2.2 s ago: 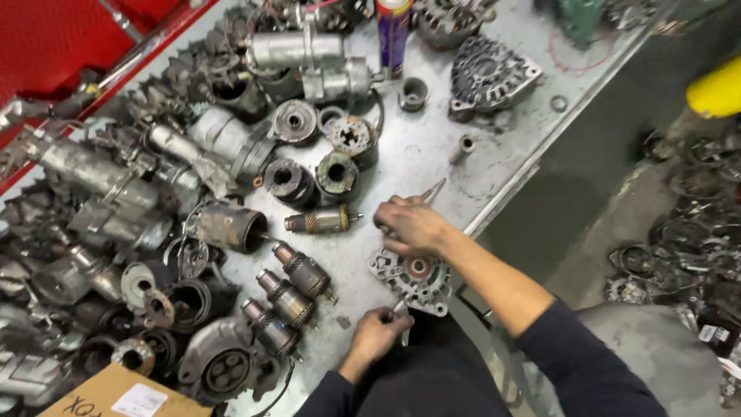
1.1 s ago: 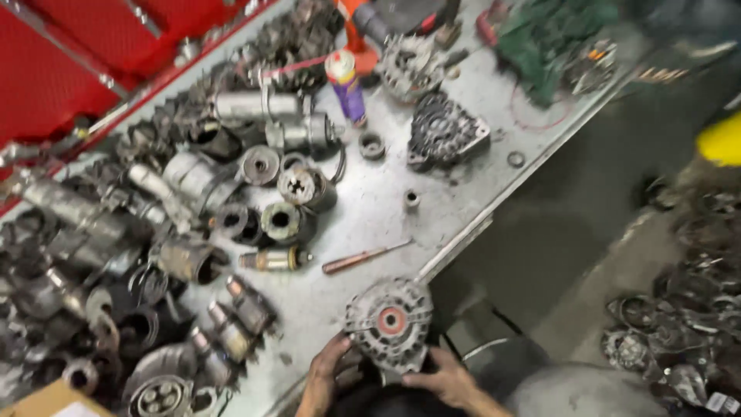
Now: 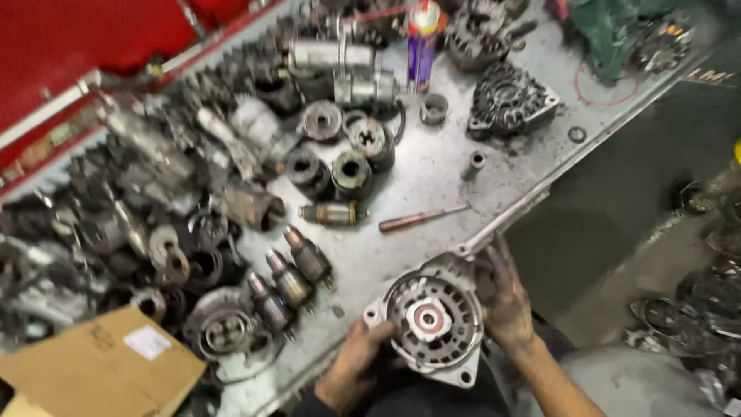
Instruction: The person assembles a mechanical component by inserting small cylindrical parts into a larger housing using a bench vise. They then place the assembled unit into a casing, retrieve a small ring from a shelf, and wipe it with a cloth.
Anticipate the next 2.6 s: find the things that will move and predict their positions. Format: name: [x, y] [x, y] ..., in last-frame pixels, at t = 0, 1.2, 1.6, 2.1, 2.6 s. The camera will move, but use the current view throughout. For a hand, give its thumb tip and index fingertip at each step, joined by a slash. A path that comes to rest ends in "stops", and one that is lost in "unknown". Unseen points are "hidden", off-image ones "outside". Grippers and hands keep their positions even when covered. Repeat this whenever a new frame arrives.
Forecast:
silver alternator housing with red bearing: [430, 319] [534, 228] [548, 219] [553, 235] [537, 249]
red-handled screwdriver: [419, 217] [419, 217] [419, 217] [419, 217] [453, 186]
long narrow steel socket: [474, 164] [474, 164] [482, 135] [443, 105] [439, 87]
left hand: [398, 326]/[408, 307] [473, 232]/[462, 226] [501, 147]/[475, 115] [458, 105]/[439, 98] [459, 160]/[448, 144]
right hand: [459, 285]/[489, 246] [556, 257]/[546, 249] [572, 248]/[560, 244] [576, 255]/[564, 254] [561, 282]/[555, 273]

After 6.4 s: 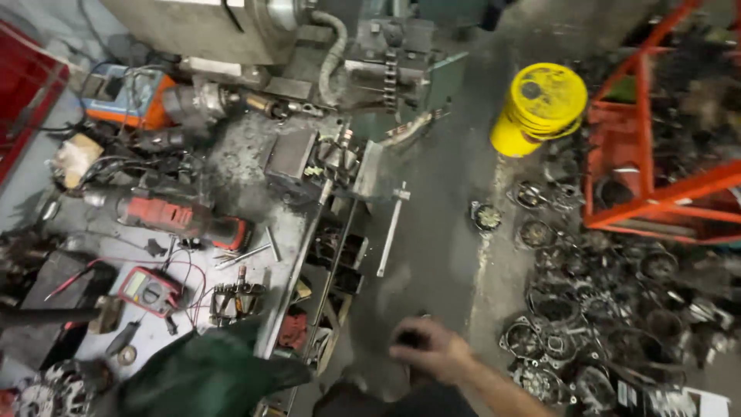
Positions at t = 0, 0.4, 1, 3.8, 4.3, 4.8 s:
green cloth: hidden hidden [342, 183] [180, 211] stops
gray sandpaper strip: hidden hidden hidden hidden [252, 212] [355, 157]
right hand: [393, 359]/[395, 344] [449, 282]/[448, 283] [423, 132]/[421, 134] [424, 108]/[410, 108] [373, 170]/[370, 163] [375, 161]/[369, 164]

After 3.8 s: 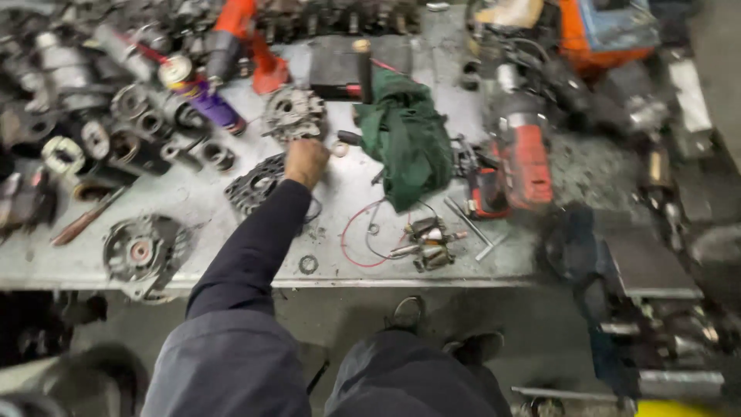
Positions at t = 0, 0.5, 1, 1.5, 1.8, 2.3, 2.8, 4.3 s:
gray sandpaper strip: hidden [453, 286] [576, 353] [595, 362] [568, 350] [575, 341] [567, 343] [536, 348]
left hand: [315, 159]/[316, 158] [460, 300]/[457, 282] [586, 336]/[582, 326] [599, 332]/[592, 325] [587, 343]/[580, 340] [580, 351]/[581, 334] [570, 362]/[579, 332] [552, 336]/[552, 338]
right hand: [689, 411]/[682, 391] outside/[579, 392] [581, 383]/[569, 359] [647, 410]/[640, 360] [580, 367]/[601, 347] [555, 347]/[584, 339] [556, 349]/[585, 343] [559, 355]/[553, 344]

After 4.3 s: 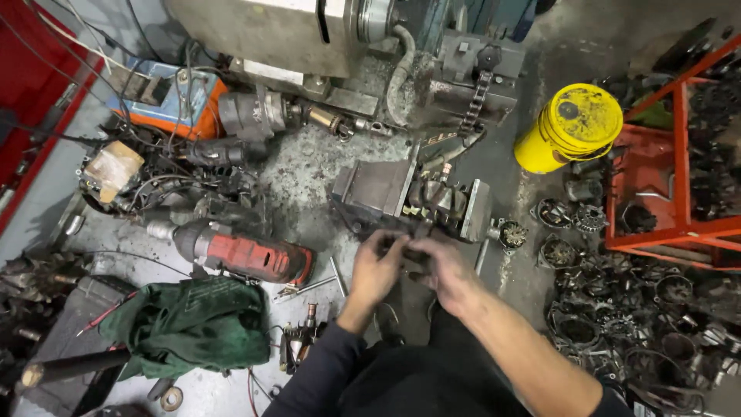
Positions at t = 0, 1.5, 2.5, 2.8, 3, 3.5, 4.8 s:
gray sandpaper strip: [411, 255] hidden [421, 231] [420, 234] [424, 228] [421, 223] [406, 225]
left hand: [402, 240]/[405, 238] [400, 267]/[399, 263] [413, 219]/[416, 224] [412, 222]/[415, 232] [414, 216]/[415, 228] [408, 214]/[408, 223] [394, 221]/[400, 228]
right hand: [417, 239]/[411, 238] [402, 257]/[423, 228] [435, 232]/[425, 230] [432, 235]/[420, 235] [435, 227]/[419, 227] [431, 226]/[425, 225] [419, 230]/[419, 233]

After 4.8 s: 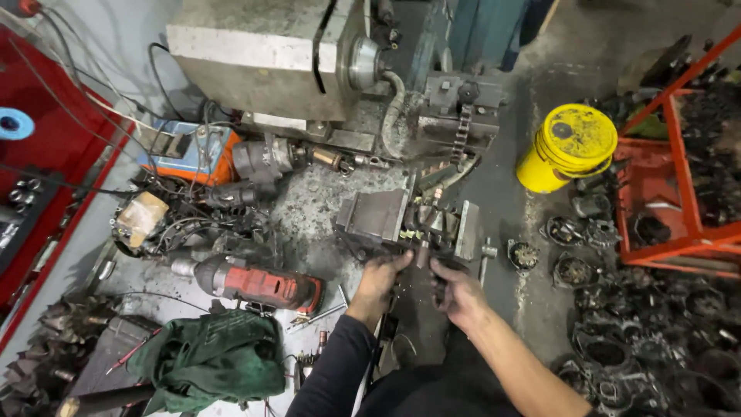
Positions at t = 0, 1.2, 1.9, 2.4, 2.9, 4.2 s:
gray sandpaper strip: [421, 256] [425, 288] [425, 285] [414, 264] [400, 236] [400, 189]
left hand: [409, 252]/[415, 259] [421, 269]/[416, 261] [421, 269]/[416, 262] [423, 255]/[409, 247] [407, 239]/[397, 238] [413, 200]/[388, 184]
right hand: [434, 262]/[434, 265] [444, 275]/[439, 263] [441, 285]/[437, 254] [431, 255]/[417, 254] [439, 274]/[432, 283] [519, 189]/[516, 196]

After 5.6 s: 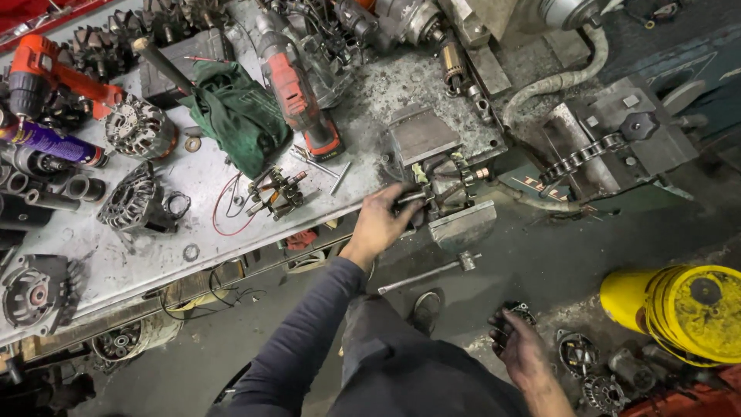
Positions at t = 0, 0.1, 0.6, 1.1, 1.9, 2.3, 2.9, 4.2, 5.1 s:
gray sandpaper strip: [408, 205] [408, 204] [415, 203] [411, 207] [408, 195] [414, 201] [416, 197] [411, 199] [421, 197]
left hand: [418, 205]/[412, 188] [418, 206]/[412, 188] [410, 214]/[415, 193] [409, 204]/[409, 192] [407, 186]/[403, 174] [407, 190]/[408, 175] [415, 190]/[412, 175] [429, 191]/[426, 197] [409, 212]/[416, 184]
right hand: [507, 313]/[501, 315] [506, 315]/[501, 316] [505, 318]/[500, 319] [499, 317]/[494, 319] [497, 316]/[491, 318] [499, 318]/[496, 321] [494, 312]/[489, 316] [491, 305]/[485, 308] [486, 320]/[478, 325]

